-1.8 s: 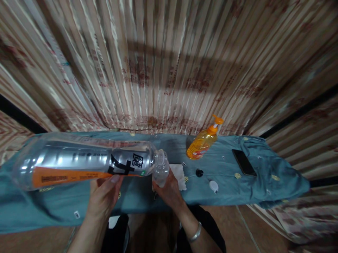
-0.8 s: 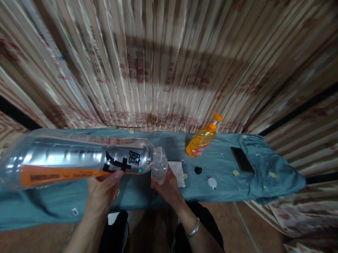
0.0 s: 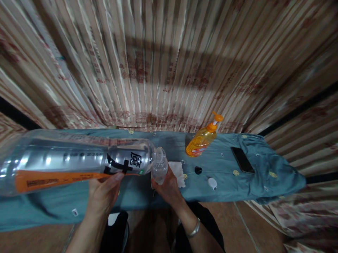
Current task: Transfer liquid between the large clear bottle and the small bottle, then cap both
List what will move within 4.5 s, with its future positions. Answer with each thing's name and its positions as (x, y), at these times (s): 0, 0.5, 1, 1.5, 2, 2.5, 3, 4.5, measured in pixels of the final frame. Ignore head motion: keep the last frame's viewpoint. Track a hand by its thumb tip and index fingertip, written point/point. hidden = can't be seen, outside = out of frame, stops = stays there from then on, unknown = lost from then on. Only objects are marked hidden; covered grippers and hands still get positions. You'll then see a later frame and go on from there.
left hand: (128, 169)/(112, 154) (128, 168)/(112, 154) (128, 167)/(117, 154) (127, 168)/(116, 153) (126, 167)/(115, 149) (124, 167)/(113, 152) (127, 166)/(116, 148) (125, 166)/(115, 150)

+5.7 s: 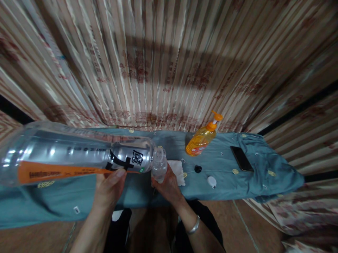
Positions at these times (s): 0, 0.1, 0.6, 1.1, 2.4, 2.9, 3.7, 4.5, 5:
large clear bottle with silver and orange label: (79, 153) (78, 153) (79, 153) (78, 153) (77, 154) (80, 154) (81, 152) (94, 149) (94, 147)
left hand: (126, 164)/(115, 144) (126, 164)/(115, 144) (127, 164)/(117, 143) (128, 163)/(116, 142) (130, 163)/(116, 141) (132, 164)/(117, 143) (131, 165)/(115, 141) (132, 163)/(125, 159) (133, 163)/(127, 158)

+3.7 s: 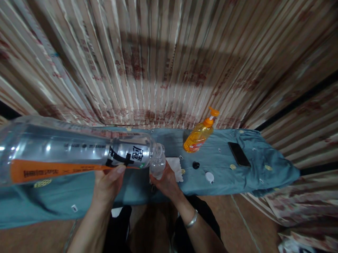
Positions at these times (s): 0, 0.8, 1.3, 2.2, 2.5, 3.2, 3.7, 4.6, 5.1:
large clear bottle with silver and orange label: (75, 149) (89, 146) (88, 144) (90, 144) (90, 144) (91, 146) stops
left hand: (127, 162)/(111, 138) (128, 159)/(121, 156) (128, 160)/(123, 154) (131, 159)/(123, 150) (131, 158)/(123, 153) (131, 158)/(122, 146) (131, 160)/(123, 150) (132, 160)/(121, 141) (131, 160)/(119, 140)

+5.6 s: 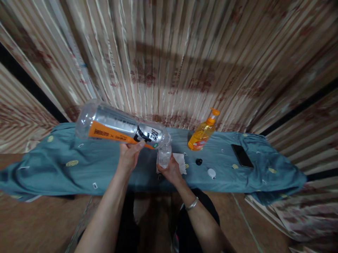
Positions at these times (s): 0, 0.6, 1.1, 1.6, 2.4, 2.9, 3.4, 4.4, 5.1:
left hand: (146, 141)/(135, 127) (146, 140)/(137, 131) (143, 139)/(137, 136) (143, 140)/(137, 138) (150, 141)/(142, 136) (151, 141)/(142, 138) (149, 140)/(141, 136) (150, 142)/(139, 129) (151, 143)/(141, 135)

